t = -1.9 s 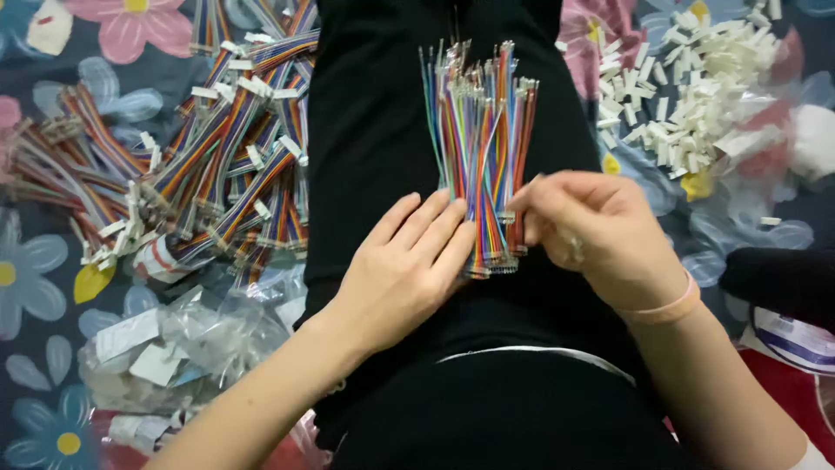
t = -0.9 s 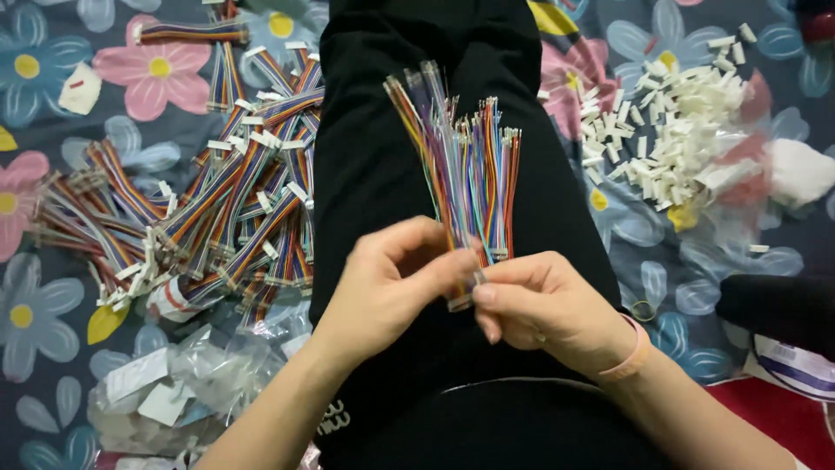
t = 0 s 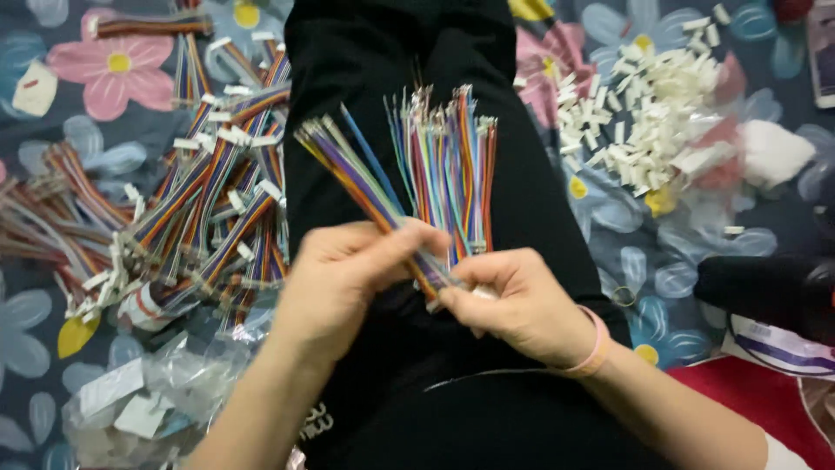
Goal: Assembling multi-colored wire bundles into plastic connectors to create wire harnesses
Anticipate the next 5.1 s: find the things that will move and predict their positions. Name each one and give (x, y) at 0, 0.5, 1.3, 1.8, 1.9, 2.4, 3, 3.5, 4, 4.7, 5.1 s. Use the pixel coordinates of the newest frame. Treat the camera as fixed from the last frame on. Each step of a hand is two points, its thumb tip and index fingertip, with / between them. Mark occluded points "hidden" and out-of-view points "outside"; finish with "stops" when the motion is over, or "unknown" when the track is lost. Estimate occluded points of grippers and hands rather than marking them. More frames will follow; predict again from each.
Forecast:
rainbow ribbon cable: (385, 209) (367, 228) (402, 329) (397, 332) (397, 333) (391, 330) (392, 333) (392, 335) (398, 333) stops
handful of white plastic connectors: hidden (473, 305) hidden hidden hidden hidden (503, 302) (496, 309) (494, 292) (492, 271) hidden
left hand: (421, 233)/(442, 241) (338, 175)/(367, 178) (455, 285)/(452, 304) (447, 286)/(458, 293) (447, 286)/(458, 293) (445, 274)/(449, 292) (448, 286)/(455, 302) (442, 285)/(453, 301) (441, 286)/(454, 295) (441, 280)/(454, 294) (438, 279)/(453, 282)
right hand: (442, 297)/(434, 309) (432, 309)/(423, 322) (458, 249)/(434, 258) (449, 236)/(427, 265) (446, 241)/(428, 265) (459, 240)/(446, 263) (453, 239)/(489, 274) (448, 244)/(481, 289) (448, 257)/(437, 272) (446, 265)/(442, 263) (460, 250)/(440, 259)

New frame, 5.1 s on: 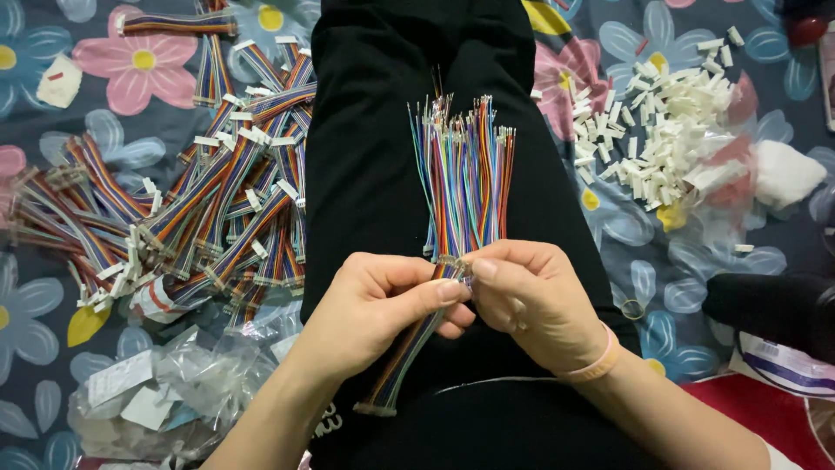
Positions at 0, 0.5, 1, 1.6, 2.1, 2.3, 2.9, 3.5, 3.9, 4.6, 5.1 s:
rainbow ribbon cable: (414, 339) (413, 343) (407, 336) (413, 350) (407, 303) (409, 298) (396, 290) (390, 312) (389, 313) (377, 345) (377, 338)
white plastic connector: hidden hidden hidden hidden hidden hidden hidden hidden (453, 276) (462, 299) (459, 303)
handful of white plastic connectors: hidden hidden hidden hidden hidden hidden (498, 284) (506, 306) (502, 316) (521, 319) (522, 320)
left hand: (458, 291)/(472, 295) (459, 296)/(473, 313) (453, 288)/(463, 299) (461, 308)/(474, 324) (464, 285)/(472, 300) (453, 280)/(467, 284) (446, 279)/(462, 275) (445, 314)/(456, 322) (451, 316)/(468, 314) (443, 330)/(449, 341) (439, 323)/(436, 339)
right hand: (479, 263)/(458, 271) (465, 258)/(477, 303) (470, 254)/(460, 275) (466, 249)/(428, 284) (470, 248)/(452, 261) (477, 251)/(439, 256) (502, 235)/(448, 220) (462, 273)/(445, 272) (457, 274)/(434, 269) (468, 301)/(461, 294) (464, 301)/(449, 297)

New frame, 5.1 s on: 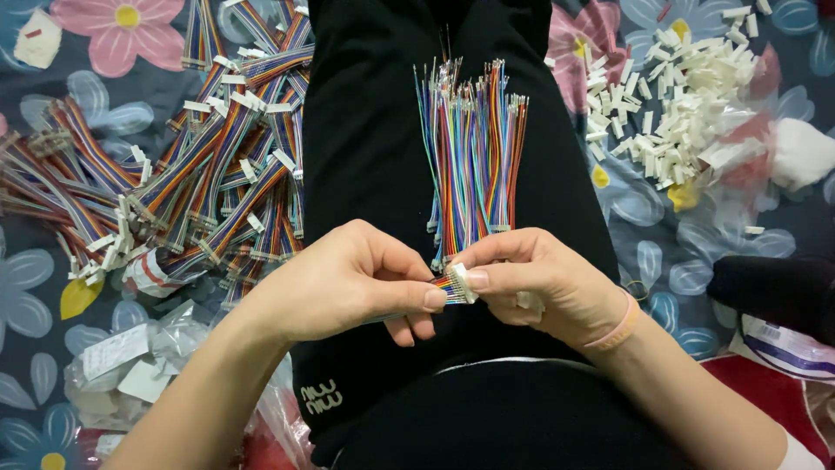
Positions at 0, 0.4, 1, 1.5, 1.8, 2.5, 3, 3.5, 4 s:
rainbow ribbon cable: (378, 316) (379, 303) (380, 295) (381, 300) (376, 292) (355, 292) (362, 292) (365, 291) hidden
white plastic connector: (463, 282) (459, 284) (452, 278) (453, 287) (456, 274) (457, 277) (452, 271) (452, 267) hidden
handful of white plastic connectors: (528, 300) (515, 287) (504, 275) (502, 284) (506, 274) (503, 272) (501, 271) (501, 270) (568, 253)
left hand: (444, 302)/(440, 318) (445, 302)/(441, 319) (449, 294)/(435, 314) (441, 295)/(421, 326) (448, 280)/(438, 312) (434, 267)/(421, 276) (441, 273)/(417, 291) (443, 271)/(418, 294) (356, 204)/(342, 180)
right hand: (468, 279)/(453, 275) (464, 281)/(450, 274) (453, 282)/(449, 277) (451, 287)/(452, 283) (457, 273)/(458, 274) (458, 276)/(459, 277) (453, 270)/(451, 266) (455, 263)/(449, 259) (551, 171)/(524, 176)

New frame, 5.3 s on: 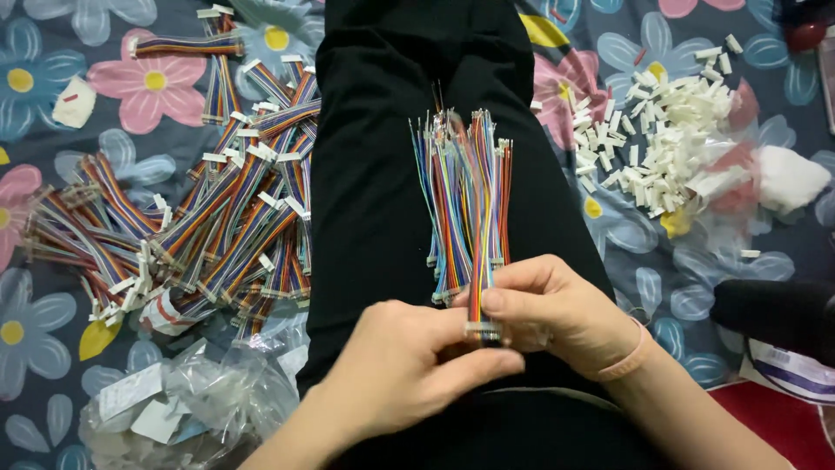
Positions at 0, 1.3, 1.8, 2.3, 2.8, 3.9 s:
rainbow ribbon cable: (480, 235) (422, 211) (408, 233) (404, 290) (428, 333) (394, 306)
left hand: (511, 369)/(507, 352) (462, 271)/(479, 259) (436, 252)/(453, 260) (413, 229)/(434, 244) (475, 291)/(478, 310) (445, 303)/(456, 310)
right hand: (486, 303)/(457, 306) (453, 311)/(457, 323) (448, 330)/(465, 344) (466, 275)/(446, 290) (478, 247)/(450, 264) (476, 275)/(459, 262)

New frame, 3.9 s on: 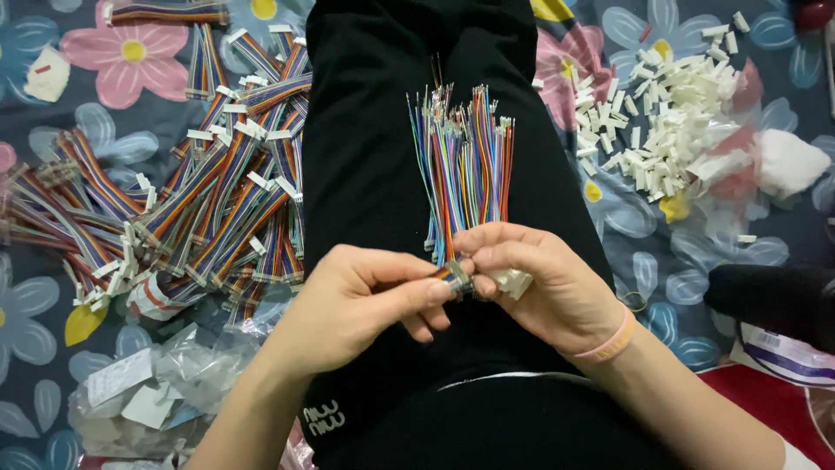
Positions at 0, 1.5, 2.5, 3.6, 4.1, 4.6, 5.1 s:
rainbow ribbon cable: (391, 294) (384, 329) (378, 325) (378, 305) (378, 298) (368, 299) (235, 207)
white plastic connector: hidden (473, 284) (467, 288) (457, 284) (459, 278) (448, 274) (272, 164)
handful of white plastic connectors: (513, 281) (533, 305) (523, 291) (509, 285) (507, 278) (497, 281) (520, 275)
left hand: (446, 292)/(456, 299) (457, 309)/(451, 329) (451, 307)/(444, 324) (434, 297)/(425, 329) (442, 297)/(406, 318) (444, 287)/(414, 312) (486, 291)/(441, 252)
right hand: (476, 261)/(459, 248) (484, 289)/(468, 281) (477, 293)/(467, 281) (457, 285)/(460, 284) (459, 280)/(460, 277) (449, 280)/(447, 276) (512, 230)/(504, 245)

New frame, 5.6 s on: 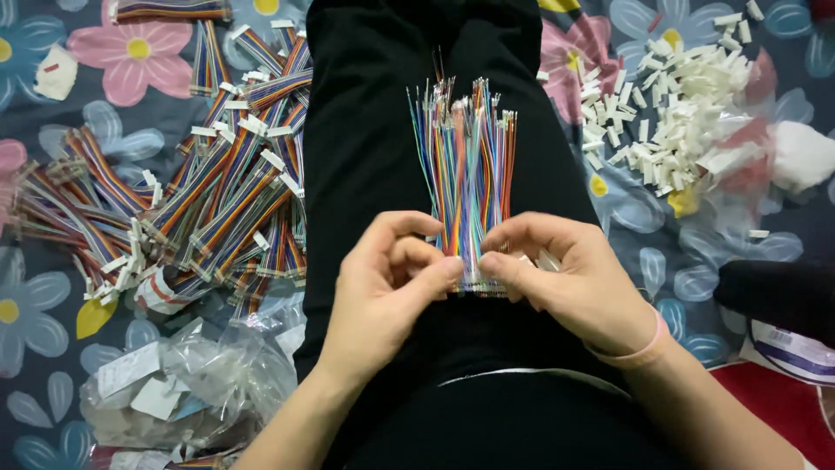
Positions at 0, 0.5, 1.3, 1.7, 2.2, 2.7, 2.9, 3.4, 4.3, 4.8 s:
rainbow ribbon cable: (470, 202) (421, 196) (382, 247) (407, 319) (397, 291) (400, 307) (394, 307) (388, 311) (381, 322) (379, 322)
white plastic connector: hidden hidden hidden hidden hidden hidden (489, 246) (456, 278) (476, 284) (472, 288)
handful of white plastic connectors: (544, 262) (517, 285) (519, 283) (521, 281) (514, 286) (512, 278) (513, 276) (519, 309) (538, 298) (523, 273)
left hand: (459, 264)/(440, 235) (477, 282)/(496, 247) (379, 169)/(402, 186) (475, 270)/(484, 286) (462, 255)/(466, 261) (452, 257)/(462, 265) (440, 256)/(455, 252) (457, 303)/(471, 305) (456, 306)/(456, 321) (457, 305)/(449, 322)
right hand: (482, 262)/(483, 256) (468, 285)/(460, 299) (459, 274)/(439, 279) (470, 234)/(458, 242) (472, 227)/(455, 247) (495, 235)/(439, 235) (494, 258)/(444, 223) (461, 293)/(442, 279) (486, 285)/(461, 277) (473, 290)/(462, 287)

